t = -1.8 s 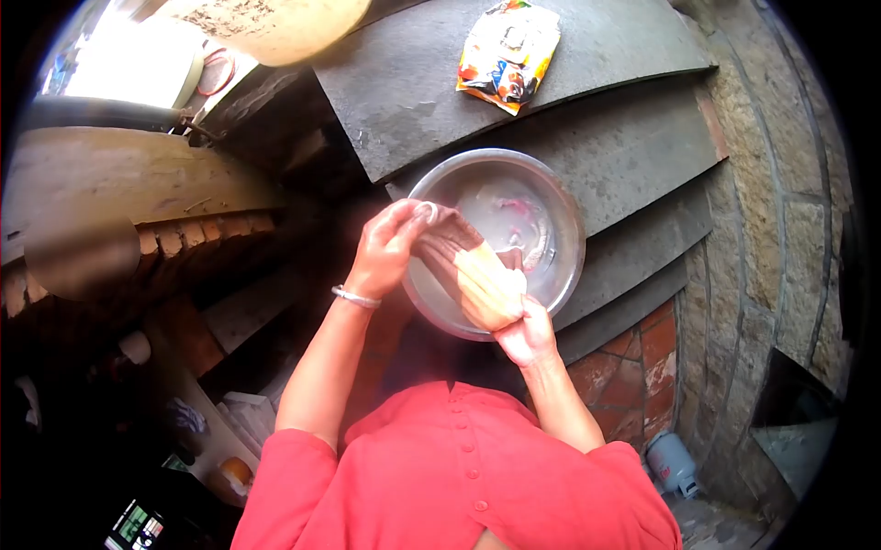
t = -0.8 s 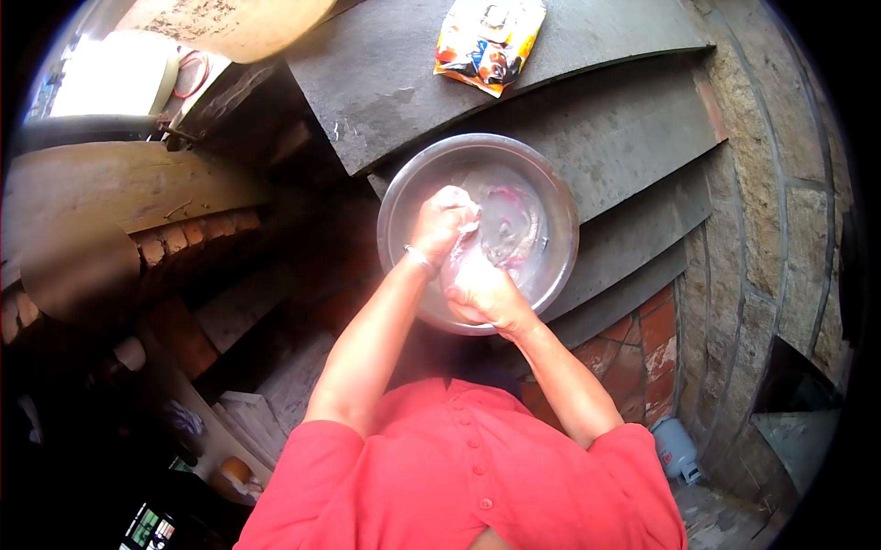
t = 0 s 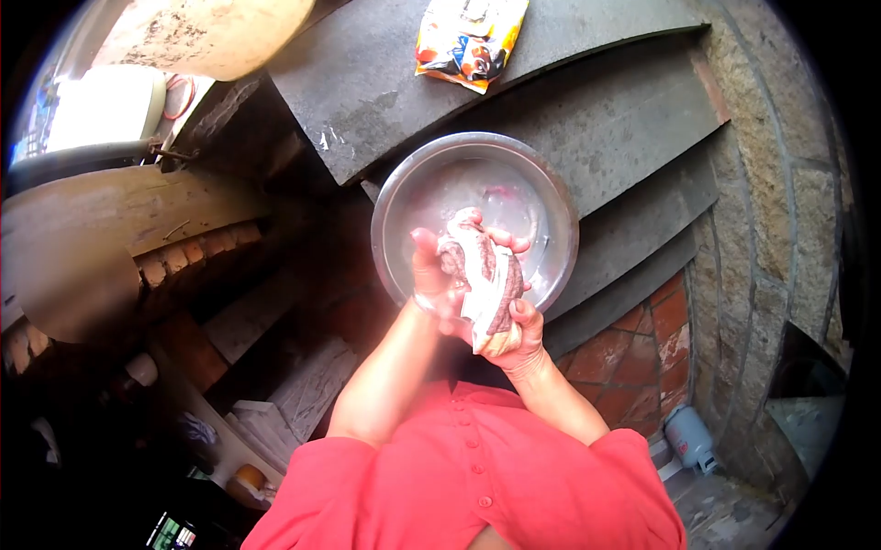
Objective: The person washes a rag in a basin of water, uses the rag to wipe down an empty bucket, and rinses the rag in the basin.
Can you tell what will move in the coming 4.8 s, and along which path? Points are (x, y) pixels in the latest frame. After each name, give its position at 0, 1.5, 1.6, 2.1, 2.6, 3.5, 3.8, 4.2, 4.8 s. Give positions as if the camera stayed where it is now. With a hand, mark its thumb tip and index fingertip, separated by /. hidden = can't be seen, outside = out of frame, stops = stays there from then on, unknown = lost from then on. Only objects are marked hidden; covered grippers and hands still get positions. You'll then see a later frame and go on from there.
brown and yellow rag: (482, 279) (459, 260) (458, 264) (412, 306) (211, 477) (187, 516) stops
left hand: (415, 235)/(480, 209) (453, 225)/(455, 224) (450, 229)/(450, 228) (436, 250)/(430, 253) (236, 429)/(233, 423) (98, 485)/(90, 489) unknown
right hand: (520, 297)/(470, 259) (421, 273)/(431, 257) (425, 278)/(430, 265) (434, 308)/(445, 266) (346, 352)/(328, 324) (292, 426)/(291, 405) (331, 369)/(324, 351) (355, 365)/(352, 348) (354, 374)/(352, 358)

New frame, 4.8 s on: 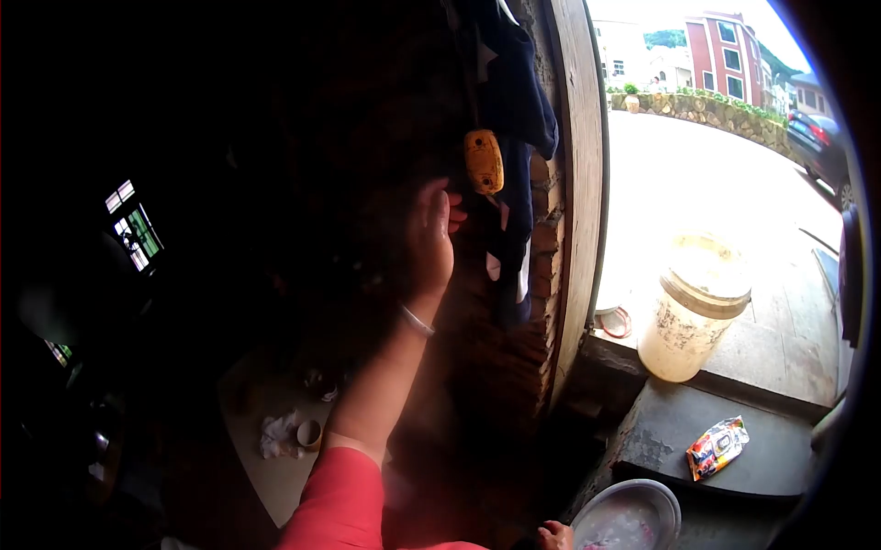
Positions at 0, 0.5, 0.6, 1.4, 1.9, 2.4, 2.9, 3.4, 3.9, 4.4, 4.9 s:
yellow corded switch: (483, 161) (471, 162) (467, 162) (442, 164) (445, 165) (449, 166) (463, 150) (469, 151) (484, 151) hidden hidden
navy patterned garment: (515, 137) (530, 125) (531, 120) (518, 122) (518, 122) (518, 122) (518, 122) (518, 122) (518, 122) hidden hidden
left hand: (456, 197)/(448, 181) (507, 146)/(488, 129) (502, 150)/(482, 128) (417, 132)/(438, 134) unknown
right hand: (539, 523)/(541, 518) (564, 540)/(564, 536) (565, 537)/(566, 532) (551, 529)/(552, 522) unknown

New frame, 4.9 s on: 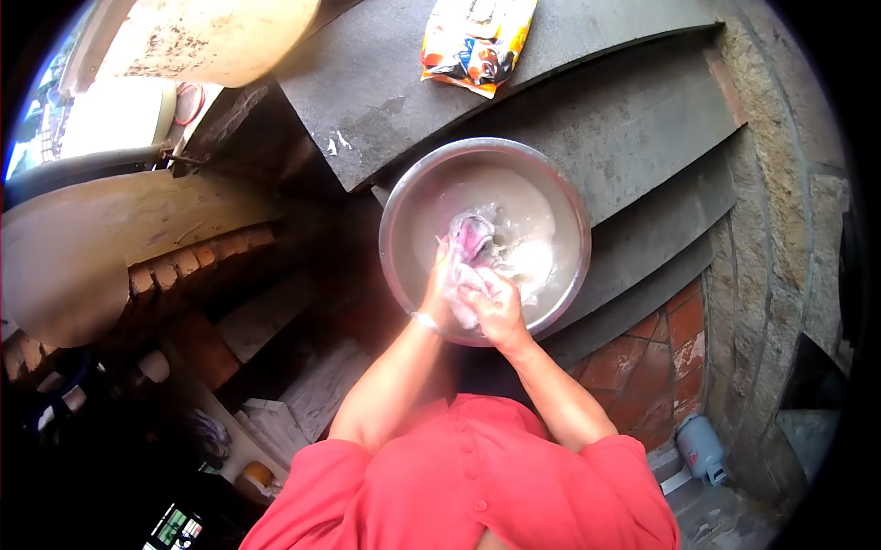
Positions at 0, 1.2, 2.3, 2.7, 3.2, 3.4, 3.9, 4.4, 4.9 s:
pink and grey rag: (471, 258) (471, 257) (467, 255) (469, 257) (456, 242) (450, 254) (465, 243) (471, 255) (475, 242)
left hand: (451, 239)/(467, 234) (450, 258)/(448, 241) (451, 246)/(461, 236) (434, 237)/(446, 231) (434, 243)/(434, 229) (438, 250)/(444, 234) (437, 257)/(408, 226) (473, 250)/(479, 240) (466, 259)/(456, 240)
right hand: (462, 290)/(457, 275) (502, 223)/(507, 226) (470, 222)/(473, 222) (426, 267)/(425, 251) (456, 229)/(457, 222) (432, 261)/(431, 251) (500, 228)/(498, 209) (468, 292)/(464, 283) (499, 245)/(491, 241)

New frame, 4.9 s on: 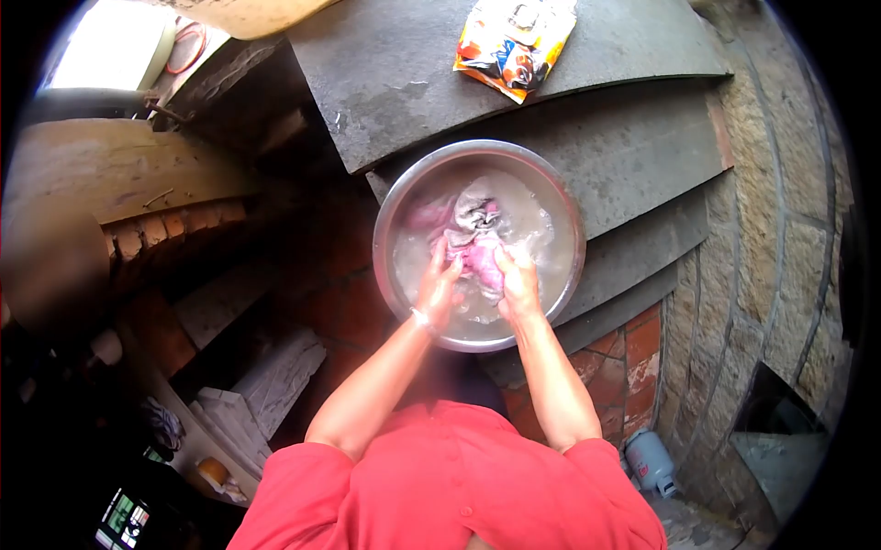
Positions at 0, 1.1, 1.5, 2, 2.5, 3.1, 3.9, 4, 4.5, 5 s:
pink and grey rag: (472, 245) (486, 234) (502, 232) (516, 254) (508, 254) (513, 254) (508, 228) (506, 242) (496, 271) (513, 229)
white and orange wipes packet: (515, 39) (513, 36) (508, 46) (473, 135) (460, 176) (438, 190) (472, 234) (467, 231) (468, 241) (473, 265)
left hand: (463, 260)/(451, 240) (471, 57)/(448, 45) (496, 85)/(486, 87) (461, 190)/(454, 186) (483, 220)/(477, 210) (471, 224)/(467, 214) (479, 274)/(478, 252) (476, 274)/(476, 253) (464, 277)/(469, 260) (460, 292)/(468, 276)
right hand: (499, 250)/(490, 246) (512, 253)/(516, 244) (531, 231)/(533, 223) (541, 247)/(544, 238) (520, 240)/(523, 235) (521, 242)/(524, 237) (505, 231)/(503, 227) (497, 249)/(495, 246) (493, 271)/(492, 268) (506, 221)/(504, 218)

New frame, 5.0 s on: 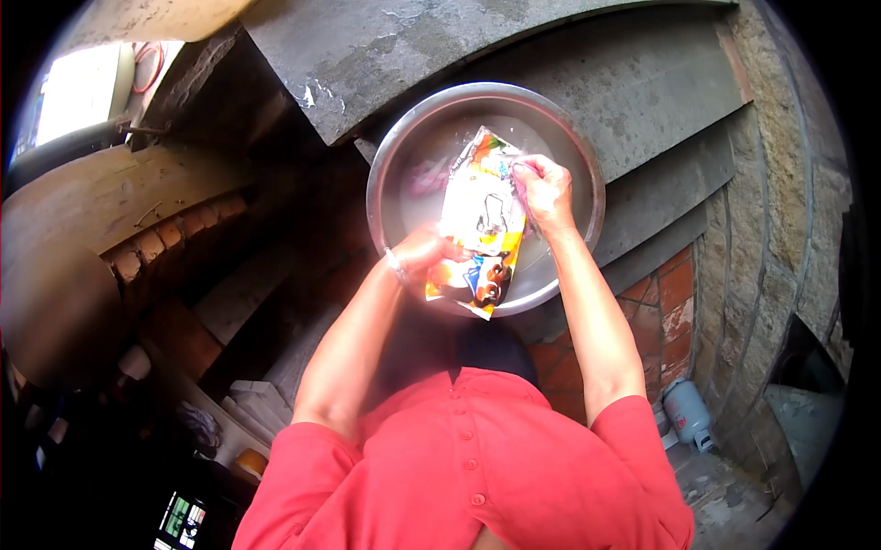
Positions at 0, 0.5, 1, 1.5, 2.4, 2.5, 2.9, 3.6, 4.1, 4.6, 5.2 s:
pink and grey rag: (520, 179) (493, 161) (497, 176) (536, 229) (507, 173) (506, 165) (491, 155) (507, 199) (504, 205) (506, 205) (495, 198)
white and orange wipes packet: (482, 223) (480, 250) (473, 265) (467, 237) (470, 227) (479, 229) (471, 225) (436, 197) (436, 196) (441, 197) (440, 203)
left hand: (469, 254)/(478, 235) (469, 278)/(478, 260) (464, 279)/(482, 254) (437, 274)/(453, 242) (466, 190)/(470, 184) (468, 187)/(473, 184) (466, 183)/(475, 185) (404, 177)/(424, 161) (398, 183)/(419, 164) (394, 189)/(414, 169) (392, 191)/(409, 171)
right hand: (512, 171)/(509, 167) (506, 181)/(505, 179) (484, 206)/(482, 200) (531, 191)/(528, 184) (503, 172)/(499, 167) (497, 168)/(494, 161) (487, 157)/(483, 149) (482, 211)/(477, 208) (481, 223)/(479, 222) (487, 215)/(485, 212) (491, 212)/(488, 209)

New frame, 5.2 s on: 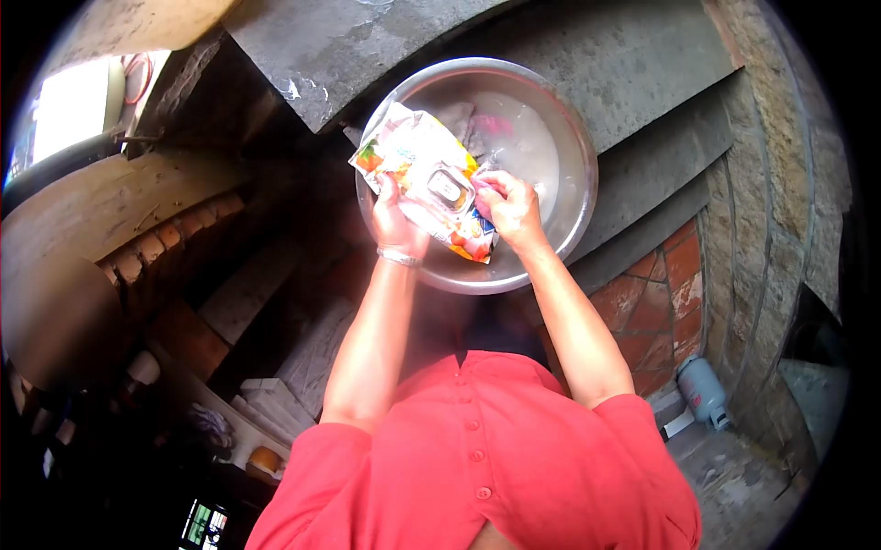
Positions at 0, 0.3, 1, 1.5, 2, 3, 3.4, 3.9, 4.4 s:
pink and grey rag: (485, 172) (480, 162) (475, 145) (488, 143) (493, 166) (480, 146) (475, 150) (472, 145) (501, 152)
white and orange wipes packet: (429, 181) (431, 178) (433, 174) (436, 177) (419, 160) (420, 174) (425, 181) (432, 181) (440, 176)
left hand: (380, 173)/(397, 153) (397, 171)/(418, 157) (408, 165)/(425, 155) (395, 167)/(411, 155) (389, 171)/(399, 153) (376, 181)/(389, 163) (383, 184)/(398, 170) (395, 180)/(414, 166) (401, 146)/(425, 149)
right hand: (481, 186)/(479, 184) (464, 179)/(461, 173) (456, 176)/(454, 174) (489, 171)/(486, 173) (446, 198)/(445, 198) (481, 186)/(482, 187) (471, 167)/(470, 168) (462, 151)/(459, 148) (501, 142)/(500, 139)

